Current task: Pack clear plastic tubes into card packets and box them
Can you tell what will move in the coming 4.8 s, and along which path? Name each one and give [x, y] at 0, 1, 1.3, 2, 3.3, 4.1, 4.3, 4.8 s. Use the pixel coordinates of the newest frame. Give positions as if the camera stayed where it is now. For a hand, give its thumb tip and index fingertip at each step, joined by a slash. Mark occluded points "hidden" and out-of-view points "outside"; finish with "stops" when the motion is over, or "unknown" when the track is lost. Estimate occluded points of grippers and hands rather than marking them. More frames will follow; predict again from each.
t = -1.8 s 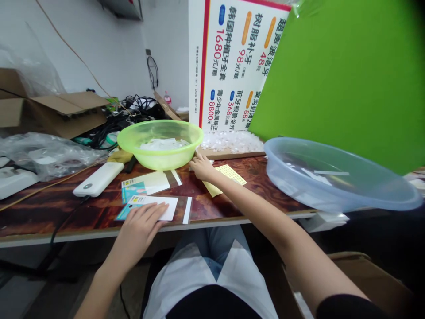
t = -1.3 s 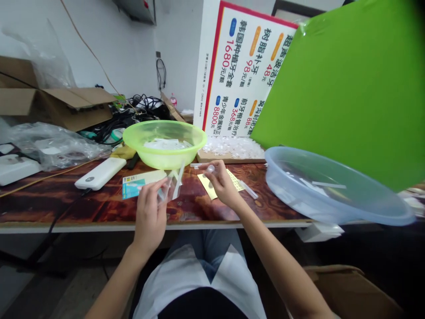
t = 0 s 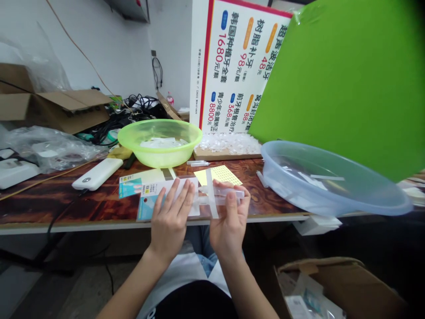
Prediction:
card packet in clear sleeve: [174, 198] [179, 206] [185, 211] [197, 225] [216, 256] [218, 255] [215, 249] [199, 239]
white adhesive backing strip: [212, 193] [225, 224] [224, 229] [227, 236] [232, 271] [237, 234] [232, 227] [315, 169]
left hand: [182, 204]/[197, 184] [191, 216]/[205, 203] [174, 203]/[186, 188] [188, 220]/[197, 196] [195, 270]/[203, 246] [208, 264]/[218, 231] [205, 259]/[211, 223] [190, 236]/[187, 202]
right hand: [230, 191]/[234, 190] [202, 224]/[186, 214] [204, 227]/[188, 217] [216, 241]/[199, 219] [256, 262]/[252, 261] [228, 247]/[220, 234] [221, 241]/[213, 225] [337, 161]/[308, 153]

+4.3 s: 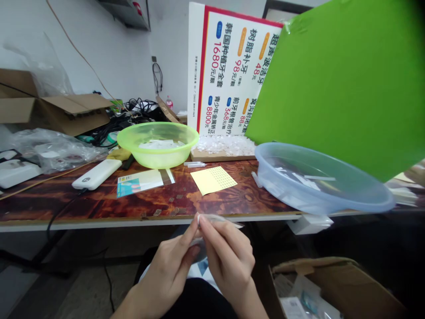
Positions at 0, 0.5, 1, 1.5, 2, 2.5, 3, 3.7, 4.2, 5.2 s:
card packet in clear sleeve: [203, 239] [190, 233] [171, 229] [154, 228] [163, 228] [163, 229] [195, 263] [193, 275] [187, 282] [184, 285]
white adhesive backing strip: [219, 220] [300, 167] [297, 150] [293, 150] [297, 162] hidden hidden hidden hidden hidden
left hand: [194, 250]/[200, 216] [182, 230]/[179, 198] [163, 221]/[160, 200] [145, 217]/[146, 198] [160, 221]/[162, 202] [160, 220]/[161, 204] [182, 220]/[183, 210] [183, 225]/[187, 221] [172, 231]/[173, 245] [168, 234]/[171, 245]
right hand: [210, 233]/[200, 217] [318, 159]/[294, 153] [291, 151]/[298, 154] [288, 152]/[294, 160] [291, 155]/[297, 159] [298, 135]/[298, 157] [193, 229]/[187, 225] [206, 226]/[201, 220] [213, 241]/[209, 246] [210, 238]/[212, 252]

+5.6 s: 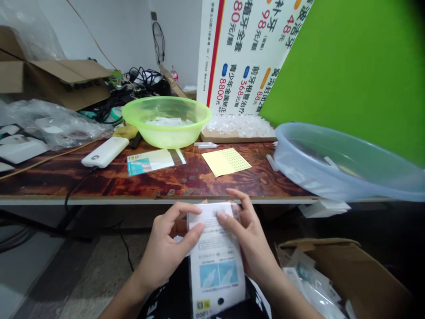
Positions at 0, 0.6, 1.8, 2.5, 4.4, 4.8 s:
card packet in clear sleeve: [214, 259] [218, 254] [224, 238] [217, 239] [358, 281] hidden
left hand: [203, 222]/[199, 217] [208, 236]/[204, 241] [219, 234]/[211, 259] [198, 248]/[202, 246] [144, 155]/[149, 157] [152, 169]/[147, 167]
right hand: [222, 212]/[228, 193] [230, 216]/[251, 191] [226, 216]/[239, 189] [241, 209]/[244, 222] unknown

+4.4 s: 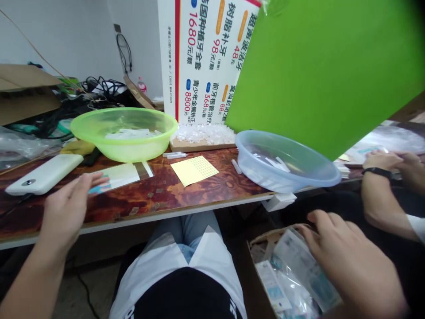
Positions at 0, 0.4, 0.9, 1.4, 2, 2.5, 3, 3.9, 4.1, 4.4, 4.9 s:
card packet in clear sleeve: [118, 176] [114, 179] [120, 187] [108, 211] [109, 194] [127, 192] [144, 202] [142, 195] [140, 191] [142, 199] [147, 206]
clear plastic tube: [236, 167] [232, 161] hidden hidden [162, 157] [176, 180] hidden hidden hidden hidden hidden
clear plastic tube: [177, 156] [177, 156] [177, 156] [172, 156] [163, 156] [176, 174] hidden hidden hidden hidden hidden
white adhesive backing strip: [147, 168] [146, 170] [152, 179] [153, 195] [139, 170] [173, 181] [169, 200] [186, 214] [186, 212] [197, 213] [200, 218]
left hand: [94, 175]/[105, 175] [111, 188]/[106, 186] [126, 214]/[124, 194] [98, 226]/[117, 208] [97, 209]/[104, 193] [123, 205]/[139, 181] [141, 211]/[142, 191] [129, 201]/[132, 177] [133, 198]/[144, 178] [149, 207]/[160, 191] [146, 213]/[156, 196]

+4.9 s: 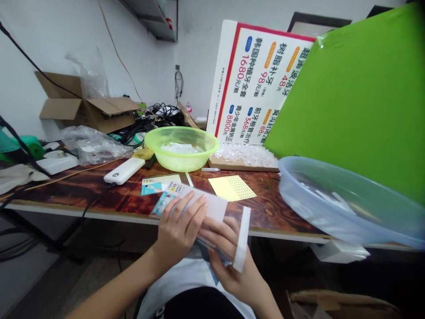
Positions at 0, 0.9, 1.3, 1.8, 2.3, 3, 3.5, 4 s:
card packet in clear sleeve: [198, 213] [202, 227] [211, 231] [204, 230] [215, 242] [223, 260] [225, 263] [209, 240]
white adhesive backing strip: [242, 238] [249, 258] [249, 256] [239, 264] [235, 229] [250, 225] [254, 230] [335, 177]
left hand: [200, 218]/[208, 206] [202, 231]/[213, 218] [192, 221]/[200, 205] [185, 222]/[198, 209] [208, 245]/[218, 222] [224, 277]/[223, 226] [224, 271]/[233, 224] [211, 232]/[198, 209]
right hand: [216, 248]/[197, 234] [218, 266]/[197, 244] [212, 266]/[200, 247] [208, 270]/[190, 251] [211, 258]/[203, 246] [239, 245]/[236, 228] [235, 247]/[230, 231] [329, 152]/[319, 161]

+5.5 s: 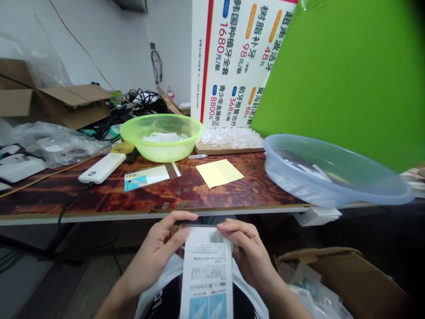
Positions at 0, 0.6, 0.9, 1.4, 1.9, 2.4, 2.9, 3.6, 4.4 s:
card packet in clear sleeve: [207, 273] [207, 276] [207, 277] [211, 279] [210, 273] [200, 266] [211, 244] [212, 247] [221, 230]
left hand: [189, 228]/[196, 224] [182, 230]/[185, 244] [182, 229]/[184, 244] [190, 234]/[186, 246] [197, 238]/[180, 243] [182, 232]/[164, 237] [200, 245]/[186, 211] [215, 219]/[210, 229] [221, 235]/[219, 228]
right hand: [224, 234]/[219, 231] [225, 237]/[230, 248] [226, 237]/[232, 249] [227, 235]/[235, 250] [209, 236]/[219, 213] [231, 226]/[225, 234] [228, 220]/[229, 239] [223, 227]/[226, 241] [236, 208]/[236, 217]

